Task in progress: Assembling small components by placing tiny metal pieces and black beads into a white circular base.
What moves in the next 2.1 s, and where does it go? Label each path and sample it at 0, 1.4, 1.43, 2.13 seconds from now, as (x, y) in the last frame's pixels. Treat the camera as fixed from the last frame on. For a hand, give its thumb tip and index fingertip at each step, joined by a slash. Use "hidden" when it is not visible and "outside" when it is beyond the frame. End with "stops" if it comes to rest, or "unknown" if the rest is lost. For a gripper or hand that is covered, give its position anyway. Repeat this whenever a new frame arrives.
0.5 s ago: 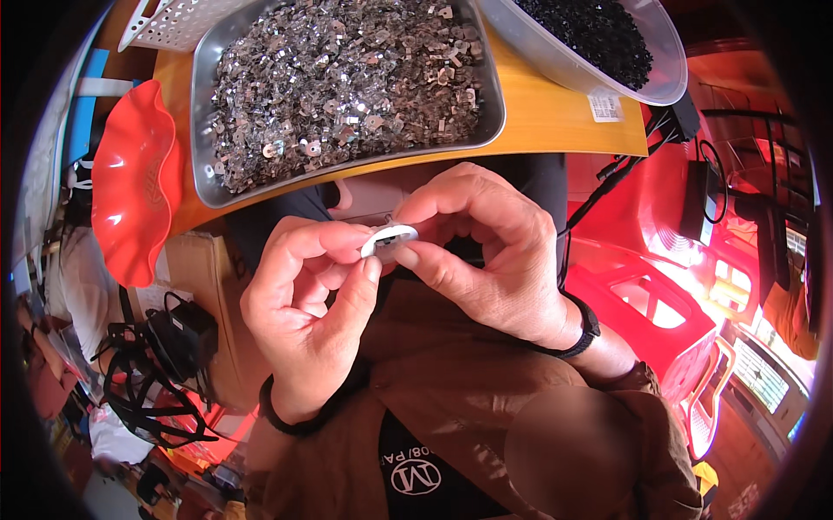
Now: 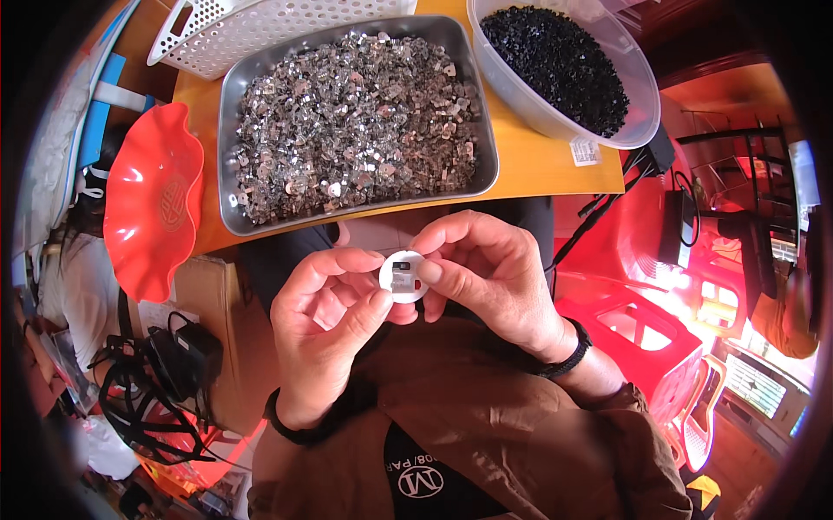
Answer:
white circular base with metal insert: (404, 276) (369, 290) (370, 291) (359, 295)
left hand: (381, 297)/(373, 259) (369, 305)/(354, 280) (370, 305)/(355, 280) (363, 298)/(347, 277)
right hand: (425, 269)/(415, 249) (390, 287)/(384, 270) (391, 287)/(386, 269) (387, 305)/(382, 275)

